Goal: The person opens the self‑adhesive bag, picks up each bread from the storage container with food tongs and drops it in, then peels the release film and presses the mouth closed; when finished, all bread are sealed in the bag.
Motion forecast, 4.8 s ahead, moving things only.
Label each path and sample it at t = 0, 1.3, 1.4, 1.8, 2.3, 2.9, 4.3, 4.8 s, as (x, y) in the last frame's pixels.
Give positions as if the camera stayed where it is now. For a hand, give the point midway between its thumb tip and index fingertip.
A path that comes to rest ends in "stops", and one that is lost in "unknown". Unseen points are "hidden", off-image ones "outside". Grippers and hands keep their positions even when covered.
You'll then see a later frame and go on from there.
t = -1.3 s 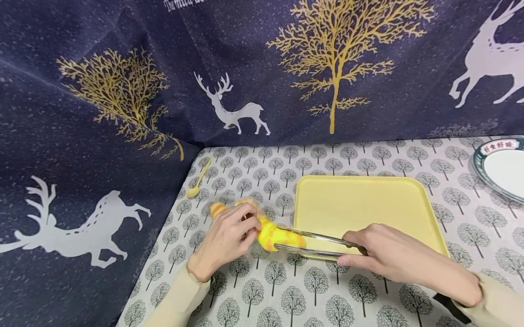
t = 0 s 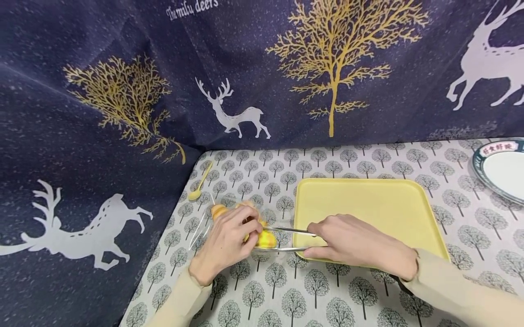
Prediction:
metal food tongs: (290, 239) (273, 236) (273, 236) (271, 236) (289, 242) (345, 248) hidden hidden
bright yellow ridged bread: (264, 239) (247, 237) stops
clear self-adhesive plastic bag: (237, 231) (242, 228) (242, 228) (241, 229) (241, 230) (245, 227) stops
right hand: (310, 254) (281, 247) (279, 246) (277, 242) (303, 256) (360, 269) unknown

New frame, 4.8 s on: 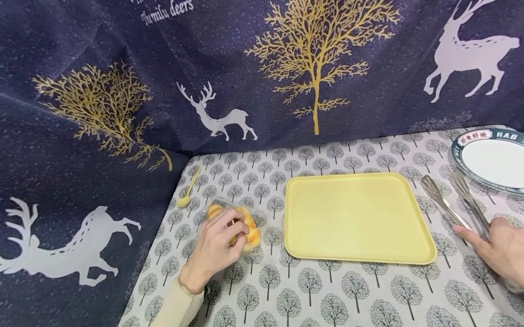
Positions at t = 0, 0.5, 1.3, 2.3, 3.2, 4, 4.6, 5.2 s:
bright yellow ridged bread: (234, 241) (234, 241) (234, 241) (234, 241) (226, 250) (235, 249) (248, 246) (249, 242)
golden rectangular bread: (250, 227) (250, 227) (250, 227) (250, 227) (247, 232) (243, 217) (226, 226) (226, 228)
brown croissant: (215, 211) (215, 211) (215, 211) hidden hidden (217, 231) (220, 249) (231, 247)
left hand: (243, 234) (241, 234) (242, 231) (253, 215) (279, 215) (246, 195) (198, 193) (186, 207)

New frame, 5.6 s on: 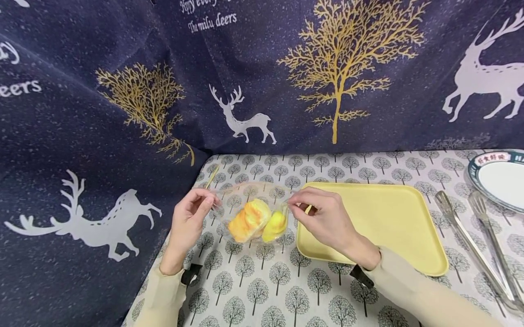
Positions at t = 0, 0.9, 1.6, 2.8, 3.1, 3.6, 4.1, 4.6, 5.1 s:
bright yellow ridged bread: (275, 225) (281, 225) (282, 225) (274, 239) (275, 236) stops
clear self-adhesive plastic bag: (256, 219) (260, 218) (261, 217) (257, 226) stops
golden rectangular bread: (250, 220) (255, 221) (256, 223) (250, 230) (251, 229) (251, 232) stops
left hand: (209, 199) (213, 196) (213, 196) (227, 200) (229, 202) (237, 205) (236, 204) (236, 207) (239, 206)
right hand: (290, 206) (292, 187) (297, 186) (226, 200) (229, 199) (238, 198) (238, 198) (240, 199) (243, 197)

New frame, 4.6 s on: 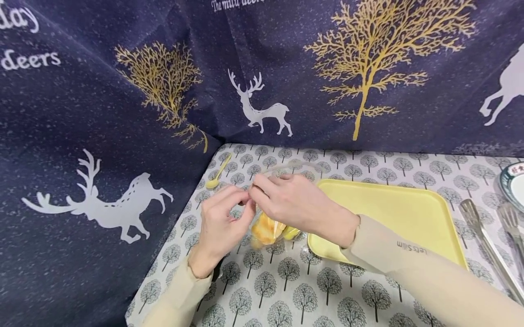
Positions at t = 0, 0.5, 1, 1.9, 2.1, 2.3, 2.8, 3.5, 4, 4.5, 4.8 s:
bright yellow ridged bread: (292, 233) (293, 232) (293, 233) (293, 233) (294, 230) (290, 233) (294, 231) (298, 220) (297, 220) (293, 218) (293, 218)
clear self-adhesive plastic bag: (273, 224) (273, 225) (272, 227) (272, 222) (272, 218) (271, 219) (271, 219) (276, 214) stops
thin clear release film strip: hidden hidden hidden (262, 185) (264, 182) (263, 186) (266, 193) (330, 171) (383, 164) (400, 221) (402, 212)
left hand: (252, 200) (255, 199) (255, 204) (252, 201) (249, 200) (249, 200) (247, 202) (228, 194) (225, 193) stops
right hand: (257, 192) (260, 190) (259, 194) (269, 181) (275, 178) (265, 189) (278, 185) (368, 161) (441, 152) (411, 192) (418, 187)

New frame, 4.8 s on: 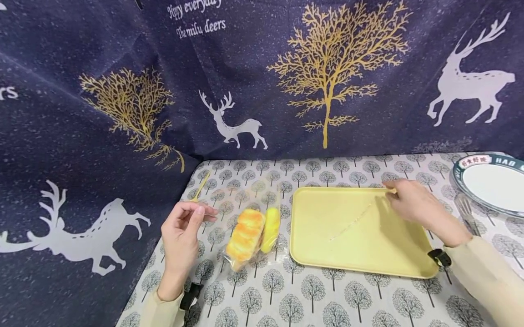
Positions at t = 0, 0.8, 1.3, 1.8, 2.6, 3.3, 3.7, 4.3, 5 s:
golden rectangular bread: (246, 234) (246, 234) (246, 234) (246, 227) (252, 220) (248, 223) stops
left hand: (200, 211) (203, 211) (199, 211) (213, 211) (228, 194) (218, 194) (217, 195) (216, 195) (213, 197)
right hand: (384, 187) (286, 186) (279, 186) (281, 188) (284, 190) (292, 187) (292, 188) (288, 193) (291, 189)

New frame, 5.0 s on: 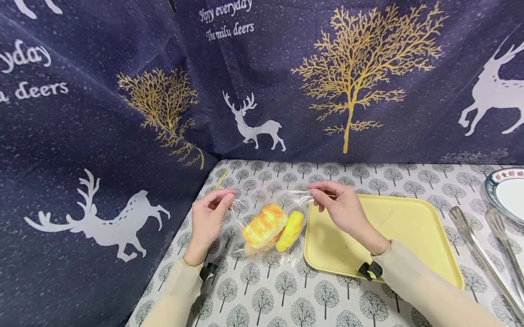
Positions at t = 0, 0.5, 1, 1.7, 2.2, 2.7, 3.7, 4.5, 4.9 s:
bright yellow ridged bread: (290, 231) (292, 232) (293, 233) (292, 238) (292, 235) (293, 232) (291, 237) (292, 243) (289, 250)
clear self-adhesive plastic bag: (271, 224) (271, 227) (272, 230) (272, 232) (272, 232) (272, 230) (271, 232) (272, 236) (274, 250)
golden rectangular bread: (264, 225) (266, 228) (266, 233) (266, 233) (266, 232) (267, 230) (265, 233) (265, 237) (263, 257)
left hand: (232, 195) (230, 201) (229, 207) (231, 206) (233, 208) (230, 204) (238, 208) (255, 205) (281, 233)
right hand: (309, 192) (314, 200) (316, 208) (317, 213) (314, 212) (313, 206) (304, 210) (297, 213) (286, 235)

